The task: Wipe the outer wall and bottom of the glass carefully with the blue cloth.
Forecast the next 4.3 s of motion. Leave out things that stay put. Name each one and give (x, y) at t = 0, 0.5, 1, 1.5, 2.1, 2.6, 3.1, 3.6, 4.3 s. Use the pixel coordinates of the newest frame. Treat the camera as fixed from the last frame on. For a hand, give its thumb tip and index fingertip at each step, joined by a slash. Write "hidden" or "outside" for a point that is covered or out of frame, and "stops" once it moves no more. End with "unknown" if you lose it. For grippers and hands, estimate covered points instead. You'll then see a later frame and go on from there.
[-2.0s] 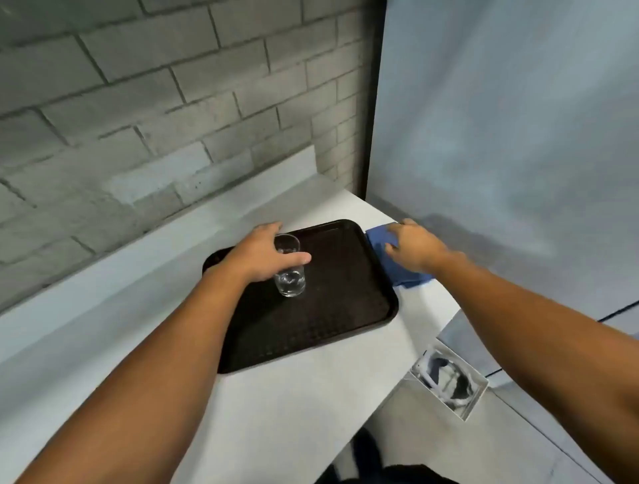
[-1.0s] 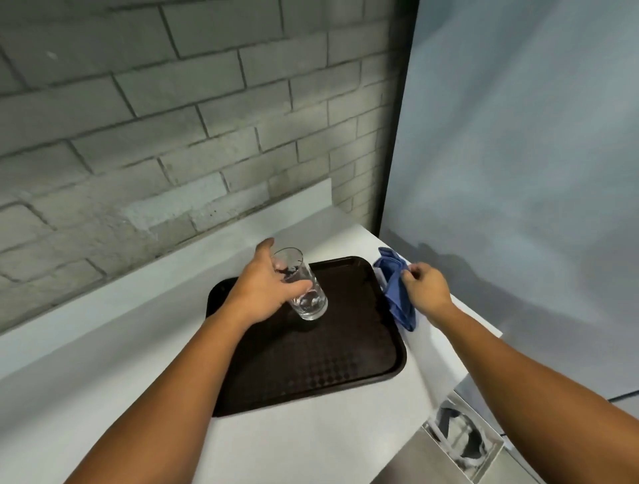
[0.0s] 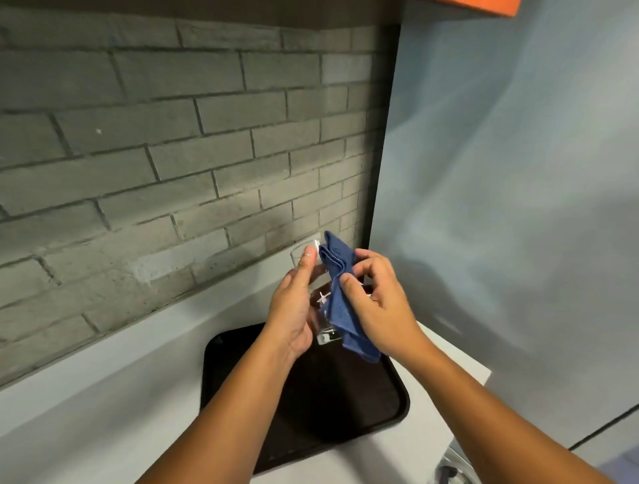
clear drinking glass: (318, 292) (314, 290) (318, 302) (323, 308) (321, 304) (319, 298) (320, 289) (315, 288) (311, 283)
blue cloth: (344, 297) (337, 316) (336, 310) (338, 307) (337, 308) (336, 304) (344, 300) (341, 298) (333, 299)
left hand: (317, 248)/(327, 259) (313, 247)/(328, 265) (308, 259)/(331, 275) (310, 261)/(334, 278) (307, 258)/(329, 278) (307, 249)/(333, 267) (304, 245)/(322, 265) (298, 246)/(314, 269) (298, 239)/(315, 258)
right hand: (344, 277)/(344, 272) (338, 295)/(326, 269) (336, 283)/(326, 260) (338, 280)/(327, 257) (339, 279)/(327, 258) (333, 280)/(320, 258) (339, 270)/(330, 246) (340, 266)/(333, 246) (334, 266)/(327, 246)

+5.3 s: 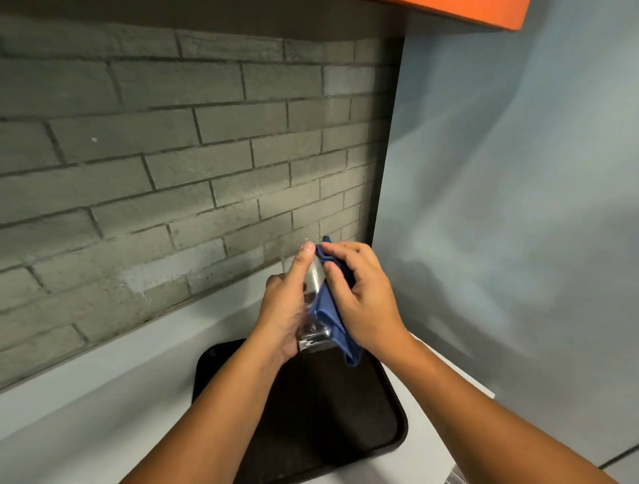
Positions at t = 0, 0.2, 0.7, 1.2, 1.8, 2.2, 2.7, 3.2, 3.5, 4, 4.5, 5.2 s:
clear drinking glass: (310, 297) (310, 300) (313, 309) (308, 307) (328, 295) (333, 291) (332, 288) (326, 289) (328, 286) (322, 283) (321, 280) (321, 291)
blue cloth: (332, 304) (329, 317) (339, 313) (321, 326) (346, 309) (351, 312) (355, 305) (346, 306) (349, 304) (342, 305) (347, 303) (342, 307)
left hand: (319, 243)/(314, 269) (315, 251)/(327, 271) (299, 264)/(329, 288) (302, 258)/(326, 280) (320, 252)/(334, 272) (321, 248)/(336, 268) (316, 245)/(332, 269) (325, 240)/(336, 268) (340, 244)/(335, 260) (326, 244)/(330, 262) (322, 240)/(332, 266) (327, 251)/(331, 273)
right hand: (337, 265)/(329, 246) (330, 277)/(321, 255) (338, 275)/(329, 255) (326, 277)/(313, 257) (353, 265)/(344, 246) (352, 271)/(344, 250) (359, 260)/(354, 243) (351, 264)/(346, 247) (353, 264)/(348, 249) (347, 260)/(341, 247) (348, 258)/(342, 249) (339, 264)/(332, 251)

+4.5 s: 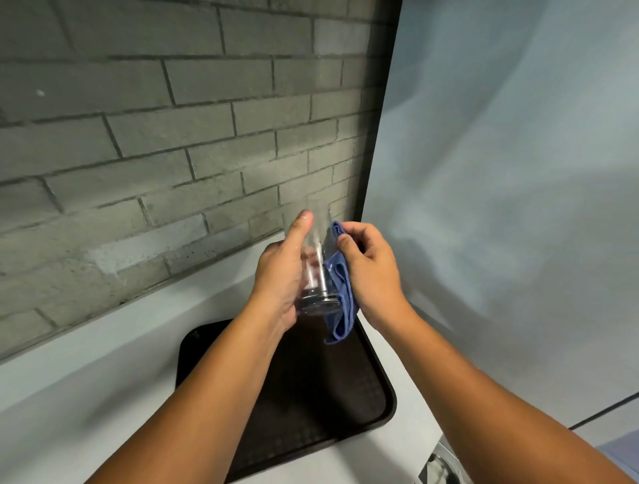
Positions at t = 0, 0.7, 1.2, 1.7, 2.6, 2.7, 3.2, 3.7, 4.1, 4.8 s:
clear drinking glass: (313, 259) (312, 272) (310, 272) (305, 271) (306, 270) (309, 269) (305, 264) (306, 258) (304, 263) (307, 271)
blue cloth: (340, 284) (336, 289) (334, 287) (326, 289) (328, 287) (336, 288) (334, 280) (332, 280) stops
left hand: (314, 216)/(325, 244) (320, 228)/(322, 252) (319, 227)/(317, 257) (317, 224)/(320, 246) (315, 223)/(317, 243) (321, 225)/(318, 243) (309, 218)/(328, 245) (302, 217)/(317, 236) (316, 215)/(323, 232) (306, 225)/(321, 243)
right hand: (342, 236)/(336, 226) (333, 243)/(325, 229) (336, 239)/(332, 225) (334, 241)/(327, 227) (333, 241)/(325, 224) (336, 241)/(330, 226) (334, 240)/(329, 226) (337, 252)/(330, 222) (335, 246)/(329, 217) (332, 249)/(326, 218)

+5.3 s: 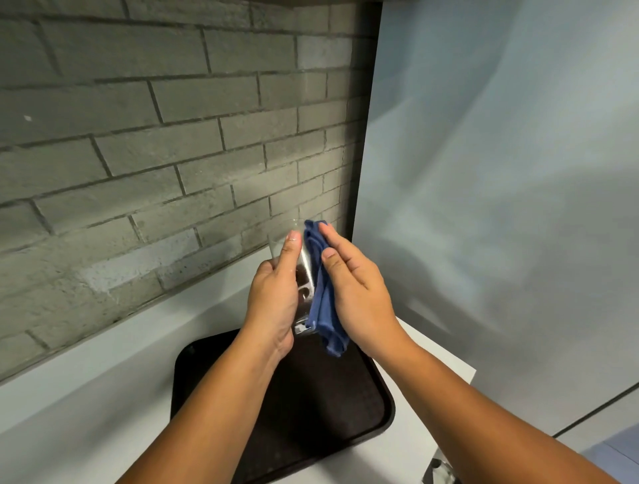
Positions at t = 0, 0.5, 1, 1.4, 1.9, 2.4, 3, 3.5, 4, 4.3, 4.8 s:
clear drinking glass: (300, 278) (298, 291) (301, 286) (302, 294) (304, 298) (293, 283) (294, 282) (290, 277) (296, 271) (294, 276) (291, 287)
blue cloth: (323, 289) (319, 291) (330, 290) (319, 290) (327, 278) (325, 295) (327, 290) (322, 294) (328, 296) (328, 292) (304, 299)
left hand: (297, 235)/(309, 252) (280, 238)/(321, 249) (284, 244)/(313, 259) (298, 255)/(302, 271) (304, 255)/(304, 274) (284, 240)/(303, 263) (288, 236)/(298, 252) (305, 232)/(298, 250) (311, 233)/(303, 240) (281, 230)/(306, 256) (275, 243)/(323, 263)
right hand: (325, 256)/(317, 227) (319, 262)/(307, 233) (315, 254)/(304, 236) (302, 257)/(287, 241) (311, 242)/(296, 233) (319, 255)/(306, 240) (317, 246)/(309, 234) (315, 246)/(307, 235) (330, 246)/(322, 238) (322, 248)/(317, 230) (305, 287)/(288, 275)

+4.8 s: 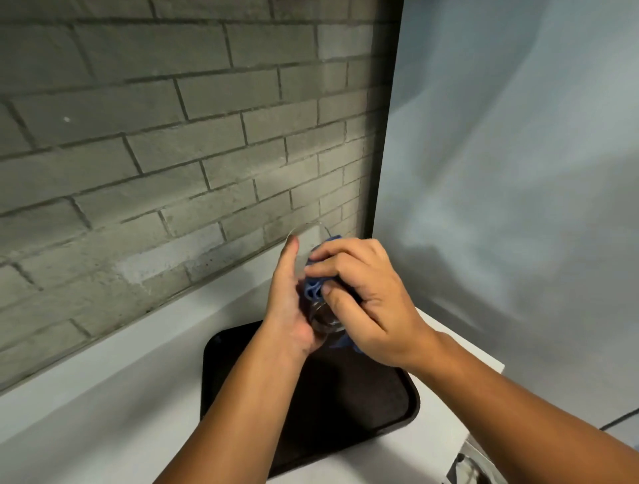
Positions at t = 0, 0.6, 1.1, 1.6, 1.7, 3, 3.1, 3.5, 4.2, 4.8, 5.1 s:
clear drinking glass: (316, 279) (317, 271) (315, 266) (320, 273) (319, 270) (321, 268) (325, 268) (326, 273) (325, 273) (314, 265) (318, 287)
blue cloth: (330, 291) (344, 291) (346, 294) (352, 293) (352, 291) (352, 273) (355, 280) (353, 274) (355, 268) (349, 304) (331, 271)
left hand: (299, 236)/(348, 256) (301, 222)/(342, 251) (303, 218)/(329, 240) (333, 225)/(323, 249) (342, 228)/(320, 245) (327, 245)/(329, 253) (329, 245)/(327, 253) (342, 256)/(328, 249) (339, 259)/(316, 239) (318, 255)/(305, 248) (319, 266)/(323, 265)
right hand: (332, 279)/(314, 267) (338, 250)/(331, 223) (345, 257)/(339, 224) (350, 255)/(342, 227) (351, 251)/(342, 223) (348, 238)/(335, 213) (348, 236)/(332, 217) (353, 238)/(349, 205) (358, 237)/(341, 218) (352, 262)/(336, 250) (335, 264)/(325, 231)

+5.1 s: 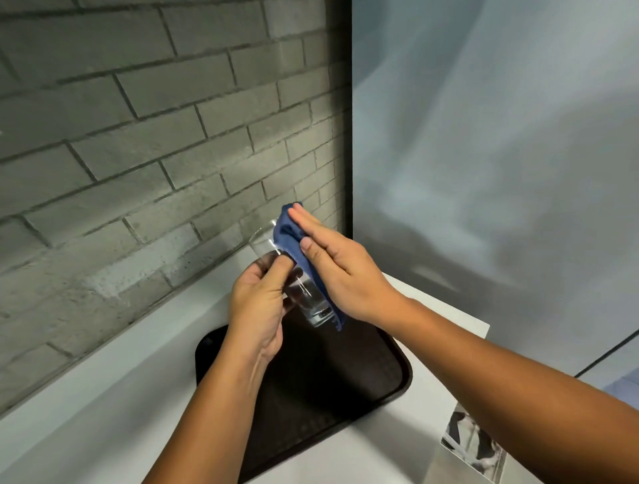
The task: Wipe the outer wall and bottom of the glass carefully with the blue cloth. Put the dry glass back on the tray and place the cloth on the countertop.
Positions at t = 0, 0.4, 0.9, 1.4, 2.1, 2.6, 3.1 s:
clear drinking glass: (295, 275) (293, 275) (296, 288) (294, 333) (289, 337) stops
blue cloth: (305, 257) (296, 257) (334, 281) (339, 297) (311, 291) (193, 396) outside
left hand: (294, 254)/(297, 252) (292, 252)/(292, 255) (304, 277)/(279, 271) (314, 336)/(279, 323) (272, 325)/(252, 312) (170, 363)/(181, 352) (110, 467)/(119, 468)
right hand: (307, 250)/(294, 218) (302, 253)/(298, 217) (327, 247)/(316, 243) (330, 263)/(329, 259) (304, 271)/(293, 262) (165, 399)/(149, 369) (179, 389)/(170, 394)

